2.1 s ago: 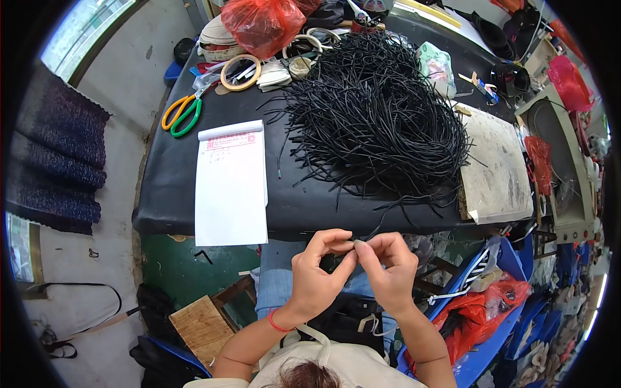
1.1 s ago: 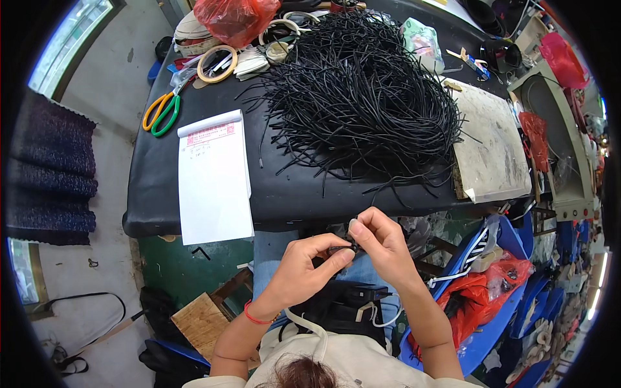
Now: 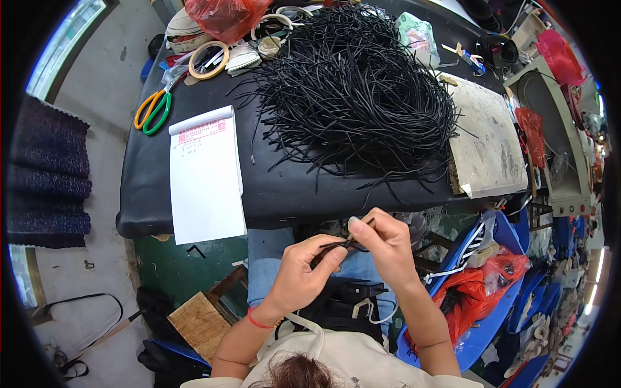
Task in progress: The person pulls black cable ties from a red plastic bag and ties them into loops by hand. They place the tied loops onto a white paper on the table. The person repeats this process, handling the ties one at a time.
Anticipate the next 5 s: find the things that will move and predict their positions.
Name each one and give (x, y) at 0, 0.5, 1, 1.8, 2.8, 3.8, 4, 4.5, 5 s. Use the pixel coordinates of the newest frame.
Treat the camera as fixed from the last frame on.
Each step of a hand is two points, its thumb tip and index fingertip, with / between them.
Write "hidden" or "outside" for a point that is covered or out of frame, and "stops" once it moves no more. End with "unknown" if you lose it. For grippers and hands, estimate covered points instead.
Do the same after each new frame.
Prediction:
black cord tie: (348, 242) (345, 205) (345, 228) (346, 229) (213, 166) stops
black cord tie: hidden hidden hidden hidden (362, 184) (323, 206) (335, 204) (351, 225) (337, 214)
left hand: (344, 251)/(346, 245) (347, 213)/(347, 195) (343, 228)/(351, 231) (343, 235)/(347, 225) (346, 199)/(349, 190) (314, 190)/(328, 189) (330, 205)/(342, 206) (339, 230)/(345, 216) (331, 221)/(335, 208)
right hand: (353, 221)/(355, 236) (363, 198)/(352, 208) (354, 200)/(342, 211) (351, 214)/(350, 218) (384, 185)/(377, 172) (360, 209)/(358, 196) (355, 210)/(350, 197) (366, 208)/(357, 196) (356, 231)/(347, 219)

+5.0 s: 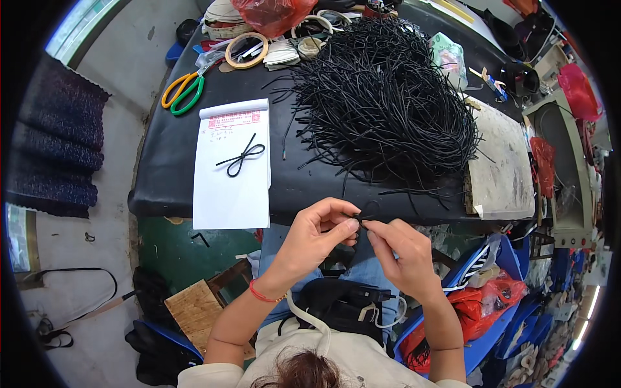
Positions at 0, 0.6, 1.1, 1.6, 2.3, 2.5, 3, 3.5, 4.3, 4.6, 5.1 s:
black cord tie: (361, 218) (365, 217) (364, 241) (370, 239) (368, 246) (370, 242) (367, 227) (362, 224) (230, 151) stops
black cord tie: hidden hidden hidden hidden hidden hidden hidden hidden (403, 190) (374, 207) (351, 200)
left hand: (355, 224)/(359, 213) (361, 226)/(355, 216) (369, 248)/(359, 223) (370, 250)/(366, 240) (365, 252)/(362, 250) (366, 252)/(366, 249) (357, 234)/(358, 233) (356, 226)/(360, 235) (220, 156)/(195, 139) (343, 211)/(341, 190) (349, 211)/(359, 209)
right hand: (376, 237)/(370, 224) (370, 227)/(373, 223) (372, 223)/(369, 222) (375, 215)/(375, 219) (374, 234)/(373, 241) (378, 227)/(380, 241) (373, 233)/(369, 230) (373, 230)/(366, 229) (415, 193)/(416, 188) (386, 207)/(385, 201) (369, 211)/(371, 198)

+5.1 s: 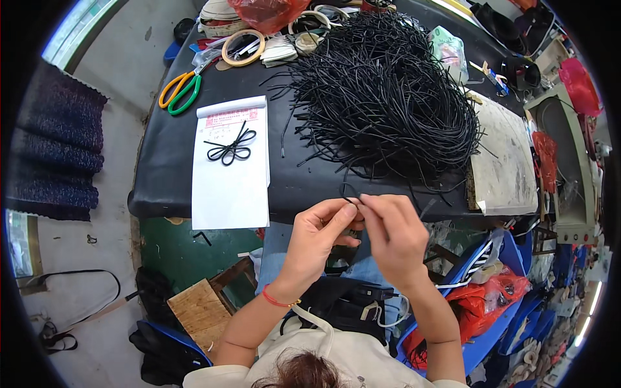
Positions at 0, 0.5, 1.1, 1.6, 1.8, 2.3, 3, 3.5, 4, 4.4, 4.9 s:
black cord tie: (351, 198) (345, 211) (363, 233) (351, 212) (351, 215) (353, 222) (361, 246) (363, 240) (367, 237) (361, 230) (353, 217)
left hand: (349, 209)/(360, 207) (335, 200)/(348, 203) (350, 232)/(354, 227) (344, 215)/(352, 206) (345, 217)/(348, 207) (352, 230)/(338, 213) (364, 254)/(361, 247) (362, 249)/(358, 254) (361, 249)/(362, 244) (353, 235)/(354, 236) (351, 216)/(360, 208)
right hand: (370, 209)/(371, 196) (373, 218)/(371, 202) (384, 220)/(373, 202) (362, 239)/(354, 223) (362, 234)/(352, 227) (359, 224)/(367, 209) (367, 213)/(368, 217) (364, 227)/(372, 244) (373, 218)/(377, 236) (366, 239)/(360, 231) (384, 232)/(377, 223)

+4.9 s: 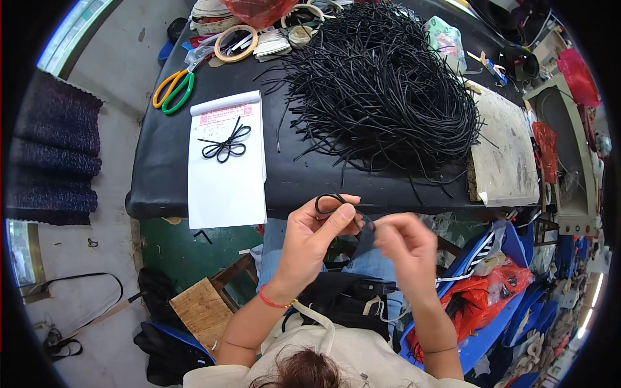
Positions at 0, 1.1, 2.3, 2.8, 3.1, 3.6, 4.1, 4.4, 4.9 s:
black cord tie: (351, 211) (366, 227) (362, 223) (236, 135) stops
black cord tie: hidden hidden hidden (390, 173) (361, 201) (353, 178) (345, 201) (346, 205) (355, 213)
left hand: (350, 210)/(359, 202) (366, 236)/(368, 233) (354, 227)/(354, 228) (256, 153)/(237, 131) (344, 210)/(349, 197) (353, 195)/(362, 192) (333, 182)/(345, 184) (334, 189)/(343, 188) (344, 215)/(345, 210)
right hand: (384, 226)/(377, 217) (373, 213)/(372, 222) (369, 233)/(362, 224) (393, 182)/(394, 170) (381, 205)/(375, 190) (397, 176)/(399, 166) (366, 213)/(364, 202) (373, 214)/(372, 199) (387, 223)/(380, 211)

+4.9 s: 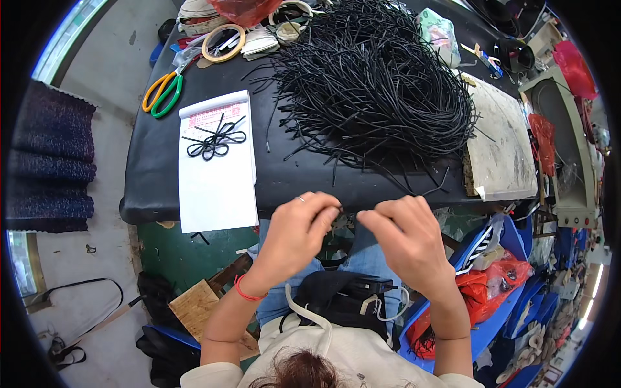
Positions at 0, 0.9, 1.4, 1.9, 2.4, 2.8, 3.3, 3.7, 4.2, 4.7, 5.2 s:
black cord tie: (347, 212) (350, 212) (349, 210) (350, 231) (354, 238) (358, 236) (357, 217) (353, 218) (352, 217) (352, 223) (360, 208)
left hand: (337, 214)/(337, 209) (342, 217)/(344, 203) (350, 223)/(337, 204) (351, 241)/(345, 206) (352, 247)/(344, 219) (357, 246)/(359, 241) (350, 232)/(354, 225) (350, 222)/(352, 224) (345, 222)/(350, 219) (347, 232)/(352, 225) (336, 209)/(355, 208)
right hand: (381, 222)/(373, 210) (356, 224)/(355, 218) (353, 213)/(362, 218) (359, 211)/(355, 211) (364, 218)/(355, 225) (368, 213)/(365, 229) (374, 202)/(367, 206) (360, 224)/(358, 220) (366, 204)/(358, 211) (367, 202)/(364, 214) (376, 199)/(366, 213)

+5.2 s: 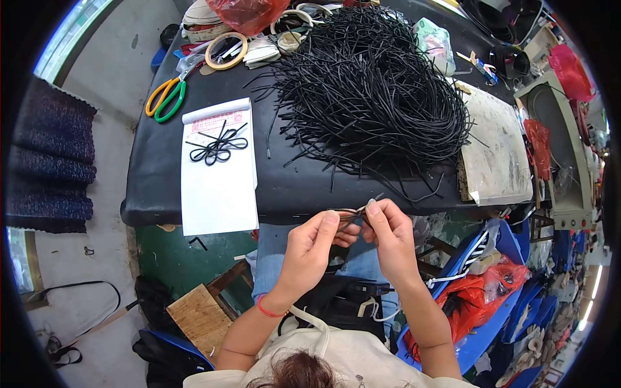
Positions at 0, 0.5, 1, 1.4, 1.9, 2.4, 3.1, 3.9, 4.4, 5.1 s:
black cord tie: (357, 212) (347, 214) (345, 216) (248, 160) (242, 153) stops
black cord tie: hidden hidden hidden hidden (356, 207) (335, 197) (344, 208) (345, 215) (345, 218) (352, 237)
left hand: (334, 213)/(352, 213) (339, 217)/(343, 210) (339, 219)/(340, 218) (254, 167)/(245, 165) (334, 223)/(337, 211) (331, 205)/(341, 197) (335, 215)/(342, 214) (337, 221)/(344, 209) (341, 225)/(336, 214) (354, 247)/(352, 240)
right hand: (372, 204)/(363, 217) (360, 214)/(352, 215) (351, 223)/(347, 220) (369, 185)/(373, 174) (375, 206)/(378, 193) (354, 218)/(349, 203) (356, 217)/(357, 204) (355, 241)/(348, 229) (348, 226)/(354, 224) (356, 214)/(355, 218)

